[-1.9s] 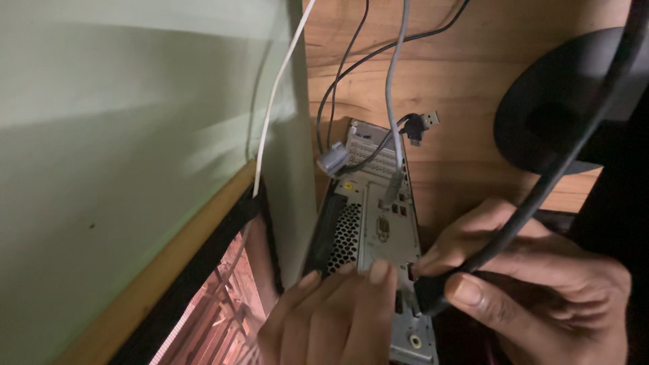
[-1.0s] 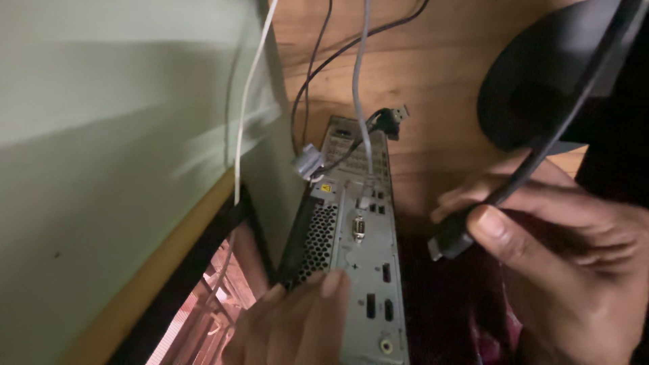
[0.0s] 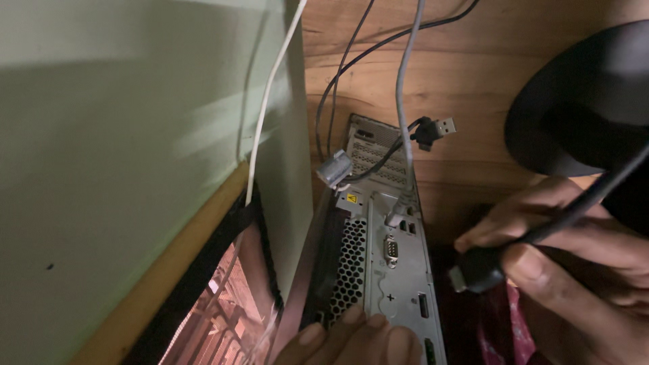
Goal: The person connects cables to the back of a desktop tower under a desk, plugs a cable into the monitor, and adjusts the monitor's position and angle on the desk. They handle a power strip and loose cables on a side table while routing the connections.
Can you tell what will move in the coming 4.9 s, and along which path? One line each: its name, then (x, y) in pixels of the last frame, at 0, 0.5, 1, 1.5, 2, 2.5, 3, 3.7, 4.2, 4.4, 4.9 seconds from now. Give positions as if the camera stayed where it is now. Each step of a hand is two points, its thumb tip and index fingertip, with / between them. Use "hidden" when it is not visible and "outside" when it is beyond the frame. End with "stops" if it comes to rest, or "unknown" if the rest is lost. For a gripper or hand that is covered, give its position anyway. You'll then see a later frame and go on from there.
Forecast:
black desktop computer tower: (380, 250) (397, 247) (425, 255) (423, 251) (427, 258) (428, 265) (431, 267) (434, 258) (384, 244) (368, 255) (360, 262)
thick black HDMI cable: (578, 208) (576, 158) (535, 151) (595, 156) (552, 175) (533, 174) (525, 172) (502, 165) (485, 151) stops
right hand: (511, 254)/(494, 239) (496, 262)/(490, 249) (473, 279)/(471, 254) (496, 248)/(500, 227) (471, 286)/(469, 265) (454, 305)/(451, 278) (444, 317)/(445, 279) (450, 287)/(467, 280) (591, 202)/(565, 211) (597, 175)/(571, 194) (580, 187)/(552, 200)

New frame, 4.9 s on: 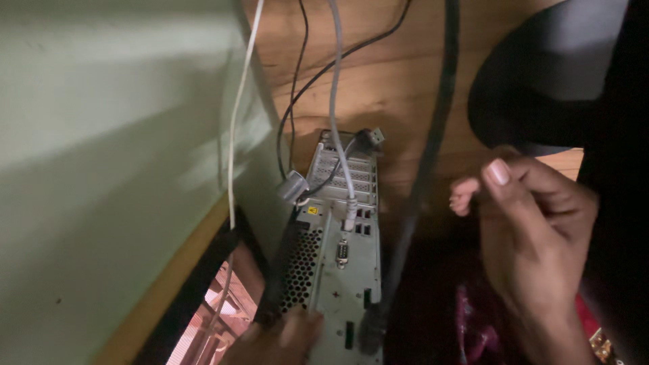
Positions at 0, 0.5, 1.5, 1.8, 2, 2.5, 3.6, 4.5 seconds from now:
black desktop computer tower: (330, 255) (333, 248) (291, 279) (292, 279) (287, 286) outside outside outside
thick black HDMI cable: (431, 157) (431, 157) (389, 233) (390, 243) (396, 241) (409, 292) hidden hidden
left hand: (307, 338)/(303, 321) (319, 338)/(316, 316) (308, 318)/(296, 304) (310, 312)/(300, 311) (304, 325)/(297, 313) outside outside outside
right hand: (496, 173)/(473, 187) (474, 233)/(440, 227) (354, 342)/(358, 313) (356, 348)/(356, 323) (360, 348)/(362, 326) (366, 349)/(375, 343) outside outside

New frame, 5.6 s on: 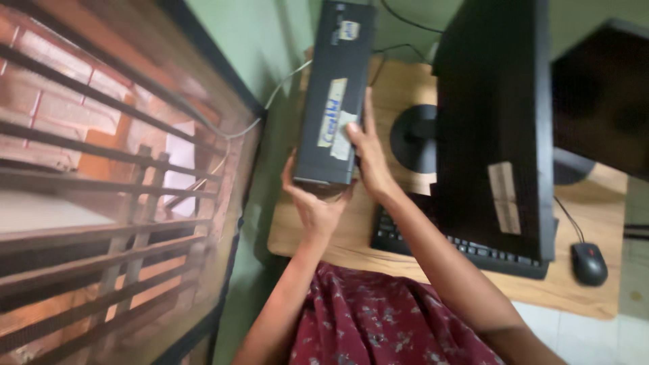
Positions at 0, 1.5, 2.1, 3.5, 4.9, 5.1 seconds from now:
left hand: (353, 180)/(281, 171) outside outside outside outside outside
right hand: (350, 127)/(368, 91) outside outside outside outside outside

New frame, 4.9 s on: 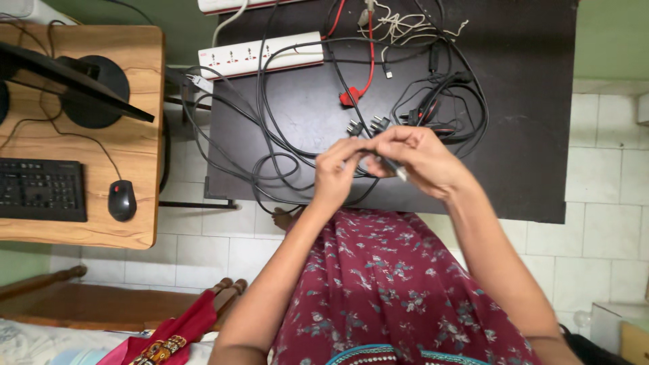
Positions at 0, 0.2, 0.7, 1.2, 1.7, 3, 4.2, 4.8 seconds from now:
long black DisplayPort cable: (279, 167) (272, 169) (288, 142) (299, 122) (300, 145) (316, 148) (290, 140) (257, 129)
left hand: (360, 152)/(365, 142) (375, 174)/(370, 168) (311, 161)/(294, 135) (307, 117)/(302, 123) (303, 65)/(290, 77) (348, 93)/(307, 71) (284, 145)/(287, 136) (322, 133)/(312, 113)
right hand: (386, 143)/(370, 144) (397, 184)/(382, 174) (486, 128)/(479, 112) (479, 104)/(457, 104) (374, 131)/(358, 139) (301, 160)/(308, 167) (365, 71)/(357, 87) (320, 133)/(313, 131)

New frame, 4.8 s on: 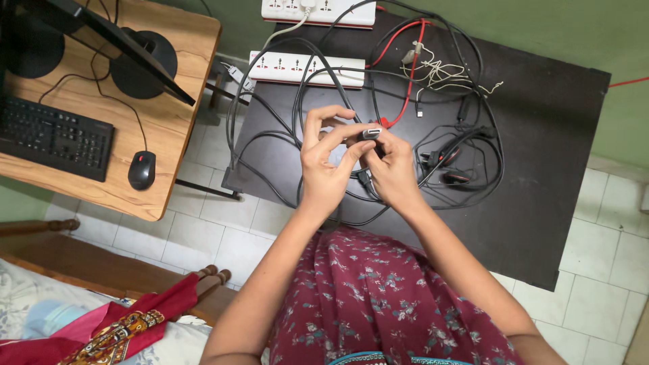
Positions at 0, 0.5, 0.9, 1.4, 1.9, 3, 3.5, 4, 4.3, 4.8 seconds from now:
long black DisplayPort cable: (304, 122) (329, 135) (336, 139) (334, 152) (296, 189) outside outside outside outside outside
left hand: (371, 144)/(369, 124) (323, 126)/(325, 119) (308, 126)/(313, 118) (280, 134)/(292, 124) (238, 172)/(239, 145) outside outside outside outside outside
right hand: (361, 143)/(355, 139) (394, 135)/(367, 120) (405, 131)/(379, 117) (355, 157)/(349, 147) (328, 149)/(325, 153) outside outside outside outside outside

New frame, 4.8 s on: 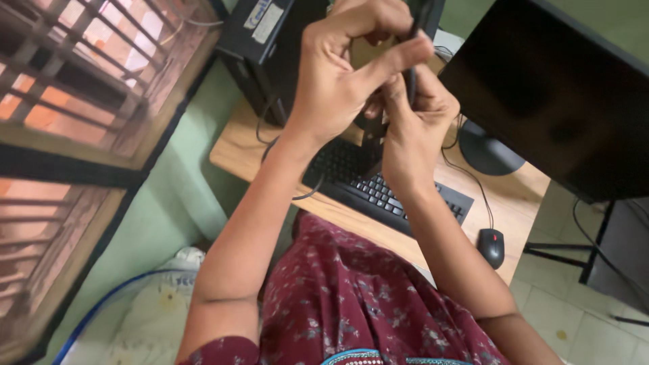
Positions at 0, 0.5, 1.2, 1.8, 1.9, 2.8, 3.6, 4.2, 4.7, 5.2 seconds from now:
long black DisplayPort cable: (274, 137) (301, 75) (289, 98) (286, 100) (285, 100) (292, 114) (307, 107) (315, 100) (318, 95) (318, 93)
black monitor with barcode sticker: (406, 46) (406, 46) (406, 46) (406, 46) (406, 46) (406, 46) (406, 46) (414, 44) (418, 59) (413, 52)
left hand: (419, 45)/(405, 46) (301, 39)/(317, 50) (324, 93)/(329, 91) (317, 82)/(340, 93) (315, 77)/(343, 90) (339, 92)/(345, 98) (361, 92)/(362, 98) (367, 78)/(374, 76) (373, 66)/(374, 78) (374, 69)/(376, 80)
right hand: (390, 68)/(377, 73) (362, 88)/(345, 81) (330, 136)/(318, 149) (337, 135)/(342, 122) (336, 137)/(340, 124) (326, 126)/(327, 128) (347, 118)/(346, 113) (396, 98)/(433, 89) (421, 103)/(443, 111) (408, 105)/(433, 97)

